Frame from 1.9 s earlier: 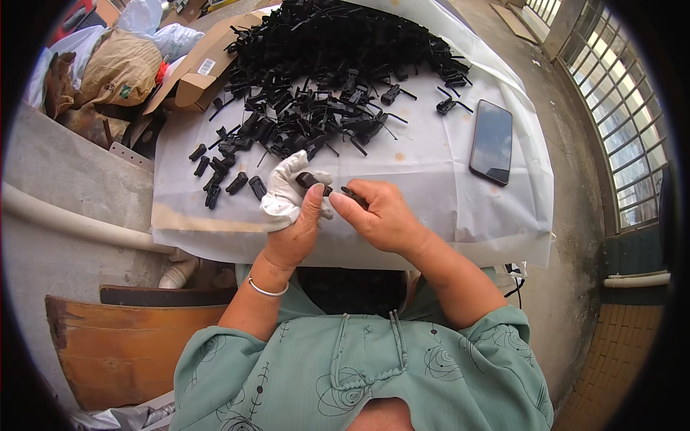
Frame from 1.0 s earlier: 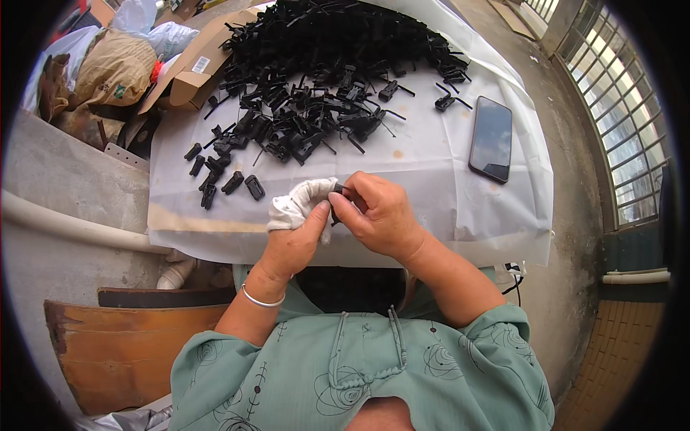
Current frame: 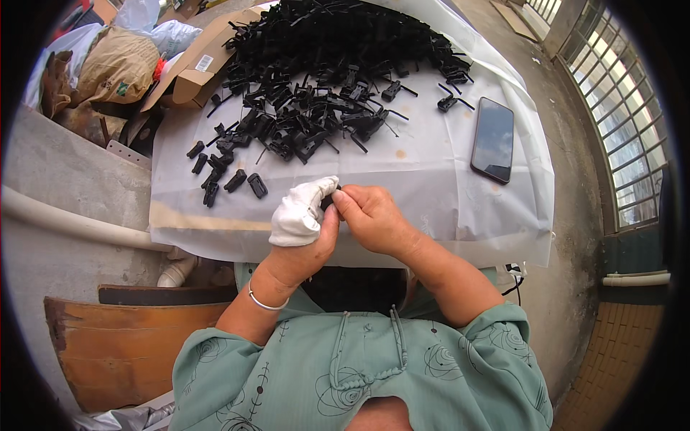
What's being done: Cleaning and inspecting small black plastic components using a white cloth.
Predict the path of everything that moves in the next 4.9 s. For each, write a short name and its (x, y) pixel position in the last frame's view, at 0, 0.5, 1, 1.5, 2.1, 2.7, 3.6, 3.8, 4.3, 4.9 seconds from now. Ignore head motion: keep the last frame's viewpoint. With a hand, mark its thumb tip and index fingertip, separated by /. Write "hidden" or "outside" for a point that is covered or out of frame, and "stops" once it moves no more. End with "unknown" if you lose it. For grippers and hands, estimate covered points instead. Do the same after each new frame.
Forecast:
black plastic component: (328, 200) (325, 201) (304, 185) (320, 202) (319, 204) (307, 206) (234, 178) stops
black plastic component: hidden hidden hidden hidden hidden hidden hidden (338, 165) (346, 180) (340, 182)
small trimming blade: (346, 194) (350, 198) (353, 202) (348, 201) hidden hidden (332, 199) (355, 189) hidden hidden
left hand: (331, 206)/(330, 183) (331, 209)/(327, 186) (309, 188)/(305, 167) (326, 211)/(334, 188) (328, 213)/(333, 194) (304, 210)/(310, 184) (297, 152)/(301, 141) (326, 171)/(329, 152) (347, 193)/(341, 182) (340, 195)/(339, 169)
right hand: (335, 196)/(339, 210) (333, 199)/(336, 213) (343, 205)/(339, 196) (335, 211)/(345, 212) (336, 204)/(347, 212) (326, 209)/(338, 221) (332, 206)/(344, 212) (341, 194)/(351, 197) (353, 186)/(357, 165) (340, 201)/(348, 189)

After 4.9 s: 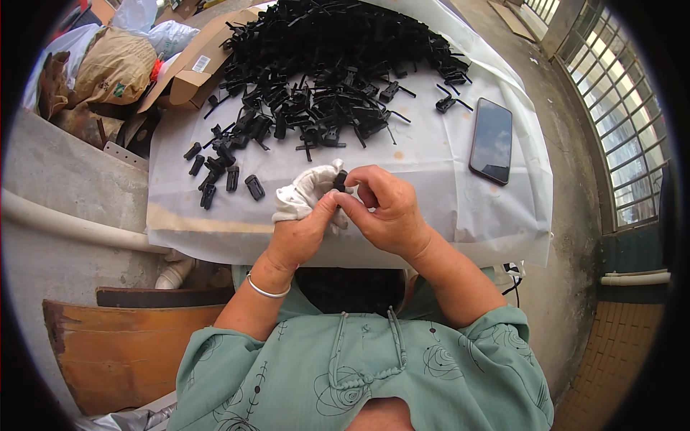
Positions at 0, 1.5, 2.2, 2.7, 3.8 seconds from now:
black plastic component: (340, 182) (316, 178) (325, 191) (317, 199) hidden
left hand: (339, 195)/(338, 169) (320, 182)/(317, 160) (329, 199)/(338, 177) (316, 204)/(322, 181) (337, 167)/(334, 145)
right hand: (339, 201)/(347, 190) (351, 199)/(353, 195) (339, 197)/(349, 205) (325, 200)/(337, 209) (345, 200)/(348, 181)

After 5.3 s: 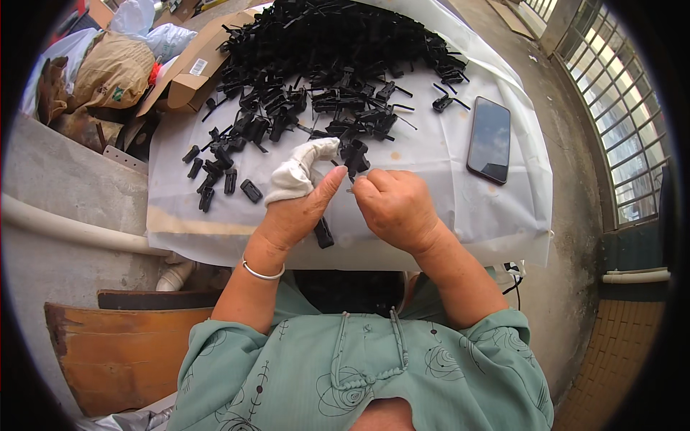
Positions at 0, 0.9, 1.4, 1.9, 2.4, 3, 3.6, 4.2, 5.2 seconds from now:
black plastic component: hidden (341, 183) (332, 190) (328, 193) (329, 191) (301, 174) (326, 194) (324, 196) (256, 196)
black plastic component: (357, 158) (357, 158) (357, 158) (357, 158) (357, 158) (357, 158) (357, 158) (357, 158) (379, 169)
left hand: (340, 169)/(331, 147) (345, 194)/(343, 174) (337, 197)/(336, 172) (334, 201)/(329, 175) (334, 202)/(329, 175) (310, 180)/(309, 156) (335, 201)/(342, 182) (331, 207)/(336, 190) (242, 214)/(238, 186)
right hand: (366, 189)/(370, 191) (353, 185)/(359, 195) (341, 182)/(349, 195) (337, 183)/(343, 198) (336, 184)/(340, 203) (346, 196)/(344, 188) (342, 195)/(354, 202) (335, 199)/(347, 207) (374, 174)/(390, 175)

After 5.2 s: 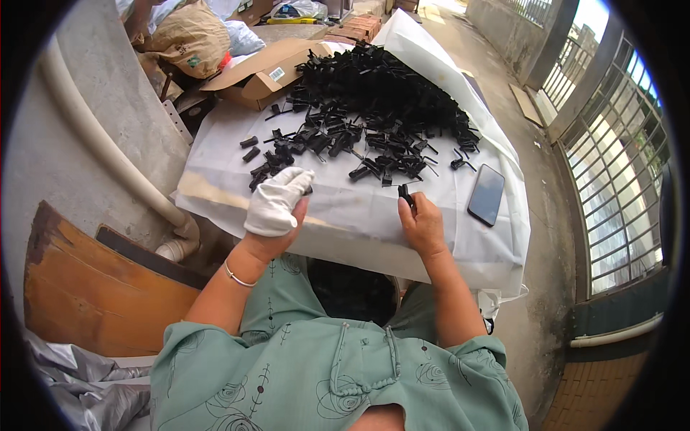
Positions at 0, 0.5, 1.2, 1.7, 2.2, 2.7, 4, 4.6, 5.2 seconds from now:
black plastic component: (405, 196) (377, 287) (364, 273) (364, 236) (361, 232) (351, 224) (346, 214) hidden hidden
left hand: (298, 197)/(308, 173) (370, 296)/(381, 275) (363, 282)/(366, 258) (369, 247)/(366, 223) (360, 238)/(369, 223) (352, 234)/(359, 220) (345, 223)/(356, 211) (300, 176)/(305, 168) (287, 131)/(278, 127)
right hand: (400, 200)/(410, 204) (380, 288)/(383, 281) (372, 275)/(377, 283) (374, 241)/(373, 247) (373, 240)/(375, 234) (355, 230)/(361, 238) (352, 219)/(356, 231) (378, 193)/(385, 189) (374, 187)/(381, 187)

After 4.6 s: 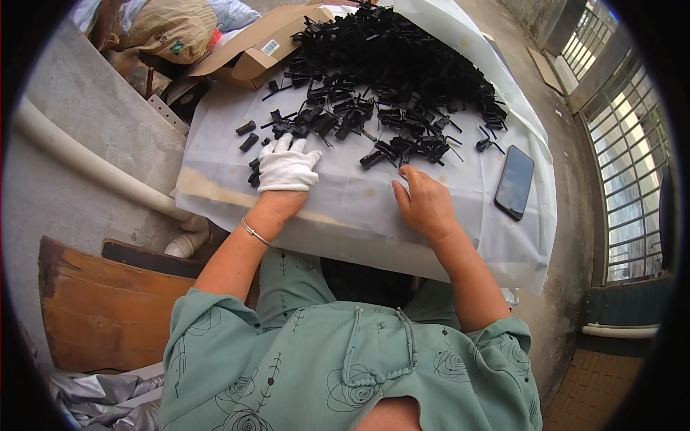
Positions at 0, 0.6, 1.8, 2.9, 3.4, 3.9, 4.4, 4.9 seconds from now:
black plastic component: hidden hidden (305, 134) (290, 129) stops
black plastic component: hidden hidden (347, 147) (366, 189) (383, 204) (373, 209) (364, 202) (371, 221)
left hand: (307, 162)/(313, 152) (290, 109)/(281, 104) (296, 143)/(305, 131) (364, 190)/(362, 174) (377, 214)/(380, 196) (375, 220)/(377, 201) (371, 211)/(371, 191) (374, 231)/(387, 214)
right hand: (397, 180)/(404, 175) (392, 171)/(399, 172) (362, 171)/(363, 167) (376, 220)/(374, 198) (380, 202)/(392, 206) (379, 215)/(382, 224) (384, 224)/(383, 221) (381, 226)/(387, 228)

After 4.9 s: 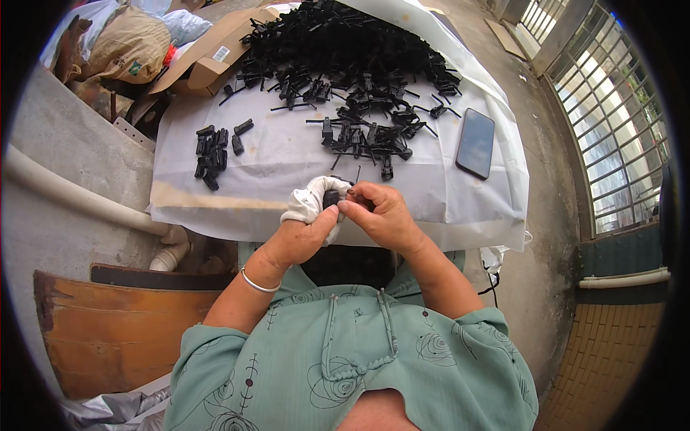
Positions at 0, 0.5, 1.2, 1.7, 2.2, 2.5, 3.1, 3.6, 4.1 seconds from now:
black plastic component: (342, 183) (342, 183) (342, 183) (339, 189) (340, 200) (351, 202) (344, 199) (330, 189) (339, 201)
left hand: (335, 211)/(346, 193) (331, 217)/(340, 202) (291, 165)/(288, 137) (338, 194)/(337, 181) (334, 201)/(342, 188) (339, 209)/(351, 193) (344, 210)/(346, 193) (335, 196)/(334, 176) (342, 211)/(351, 195)
right hand: (342, 205)/(349, 207) (337, 209)/(342, 219) (367, 184)/(364, 178) (346, 214)/(343, 205) (344, 223)/(348, 214) (342, 225)/(349, 221) (350, 205)/(353, 214) (350, 205)/(350, 206) (349, 209)/(356, 213)

